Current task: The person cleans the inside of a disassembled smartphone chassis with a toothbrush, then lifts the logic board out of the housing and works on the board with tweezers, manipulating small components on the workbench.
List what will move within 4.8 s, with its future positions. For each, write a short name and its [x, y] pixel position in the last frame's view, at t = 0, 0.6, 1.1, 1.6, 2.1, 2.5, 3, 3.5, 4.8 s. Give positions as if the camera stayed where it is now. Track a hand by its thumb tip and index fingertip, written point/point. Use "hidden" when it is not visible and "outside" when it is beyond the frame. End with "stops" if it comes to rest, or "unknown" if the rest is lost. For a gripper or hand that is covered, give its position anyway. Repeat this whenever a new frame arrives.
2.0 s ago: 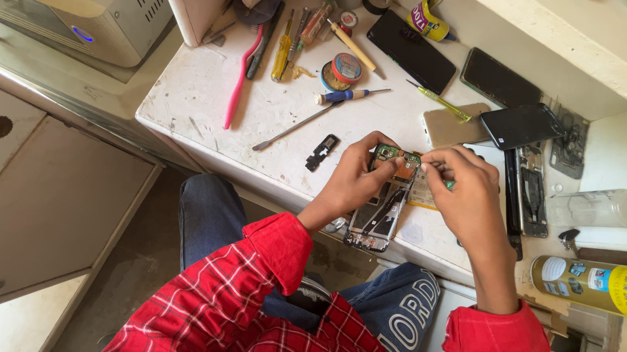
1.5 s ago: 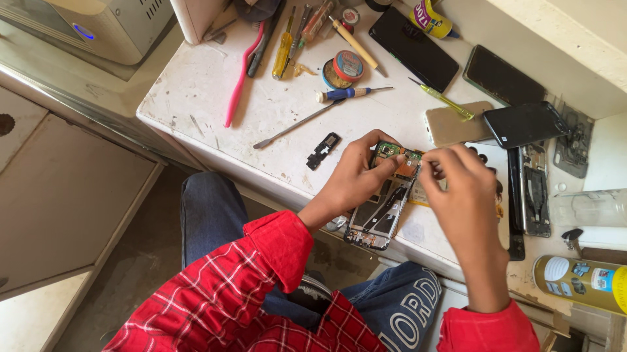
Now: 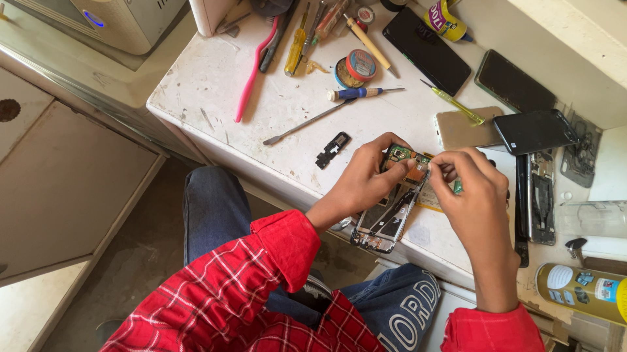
right hand: [432, 169]/[438, 162] [431, 174]/[441, 165] [431, 172]/[441, 165] [431, 173]/[437, 168] [438, 178]/[439, 166] [440, 185]/[442, 167] [443, 182]/[440, 164] [437, 173]/[436, 165] [437, 171]/[435, 166]

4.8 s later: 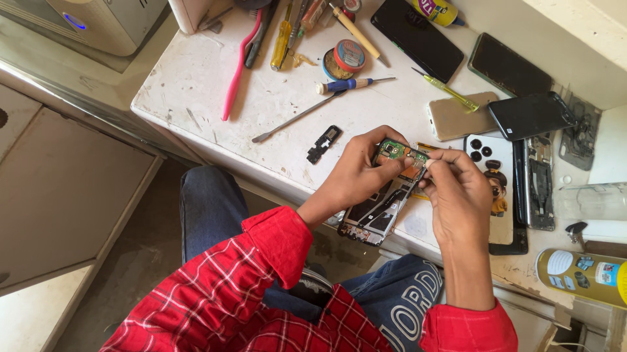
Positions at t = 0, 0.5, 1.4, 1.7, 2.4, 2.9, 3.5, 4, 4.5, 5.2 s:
thin yellow-green precision screwdriver: [447, 90] [447, 90] [447, 90] [447, 90] [447, 90] [447, 90] [447, 90] [447, 90] [435, 87] [424, 83]
right hand: [432, 161]/[430, 155] [432, 159]/[431, 158] [430, 159]/[428, 155] [434, 158]/[431, 156] [438, 161]/[435, 155] [435, 159]/[433, 158] [438, 159]/[434, 157] [452, 157]/[444, 151] [397, 95]/[396, 83] [440, 78]/[450, 60]

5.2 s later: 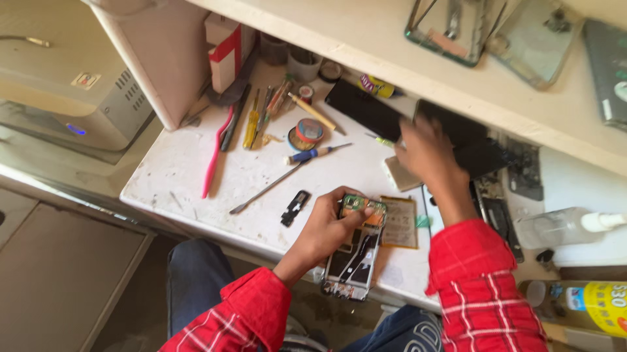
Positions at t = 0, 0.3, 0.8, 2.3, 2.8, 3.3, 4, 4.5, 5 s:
thin yellow-green precision screwdriver: [384, 142] [423, 146] [448, 242] [416, 221] [407, 218] [397, 207] [406, 208] stops
right hand: [395, 137]/[400, 122] [429, 153]/[436, 150] [457, 256]/[457, 235] [432, 235]/[430, 223] [414, 234]/[411, 219] [400, 201]/[415, 196] [398, 215]/[406, 193] [401, 210]/[406, 194] [408, 199]/[421, 199]

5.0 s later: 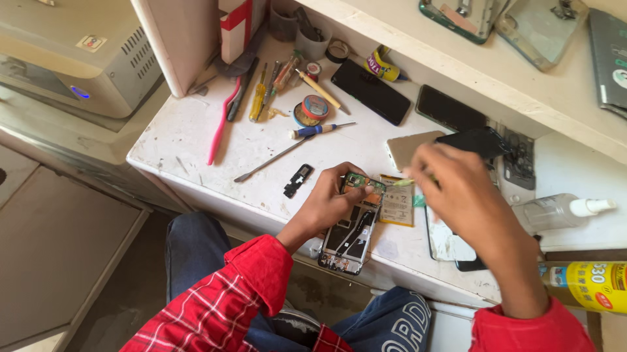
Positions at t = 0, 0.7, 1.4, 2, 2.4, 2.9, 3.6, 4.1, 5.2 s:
thin yellow-green precision screwdriver: [406, 182] [411, 188] [416, 189] [410, 176] [406, 177] stops
left hand: [371, 189]/[367, 184] [371, 192]/[367, 186] [361, 180]/[375, 168] [359, 178]/[374, 170] [360, 184]/[365, 168] [366, 188]/[367, 170] [359, 185]/[361, 172] [364, 188]/[377, 176] [365, 199]/[376, 176]
right hand: [408, 177]/[420, 177] [403, 188]/[406, 176] [411, 198]/[411, 186] [419, 194]/[413, 173] [356, 149]/[352, 138] [277, 150]/[285, 149] [271, 151]/[282, 145] [361, 176]/[363, 175] [355, 173]/[361, 171]

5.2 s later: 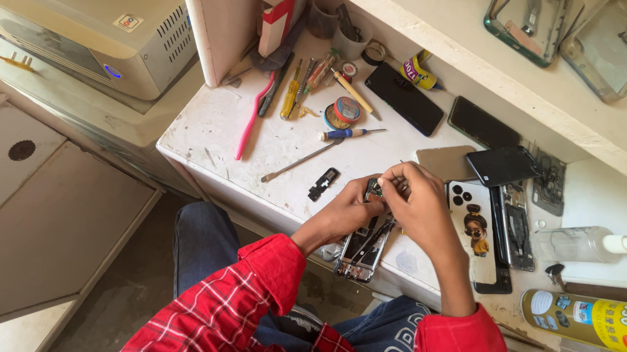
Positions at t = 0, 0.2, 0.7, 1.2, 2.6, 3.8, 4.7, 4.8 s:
left hand: [387, 208]/[400, 185] [386, 209]/[401, 195] [389, 206]/[402, 198] [391, 208]/[403, 199] [391, 203]/[403, 197] [393, 206]/[406, 201] [390, 208]/[402, 204] [389, 208]/[402, 205]
right hand: [381, 181]/[387, 180] [383, 180]/[388, 181] [380, 183]/[387, 184] [379, 185]/[383, 182] [378, 184]/[380, 179] [386, 191]/[384, 181] stops

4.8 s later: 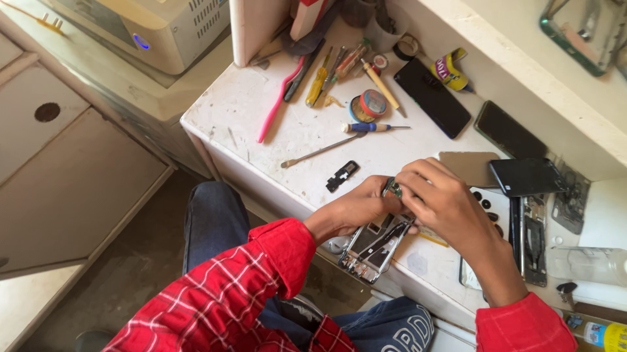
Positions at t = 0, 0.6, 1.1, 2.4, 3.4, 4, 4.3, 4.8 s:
left hand: [404, 207]/[418, 206] [402, 214]/[420, 209] [402, 214]/[420, 212] [407, 216]/[423, 209] [409, 219]/[423, 212] [408, 219]/[423, 214] [408, 220]/[423, 213] [404, 217]/[421, 213]
right hand: [405, 192]/[402, 182] [407, 201]/[414, 191] [404, 195]/[413, 189] [405, 191]/[408, 186] [404, 193]/[404, 192] [404, 190]/[406, 191] stops

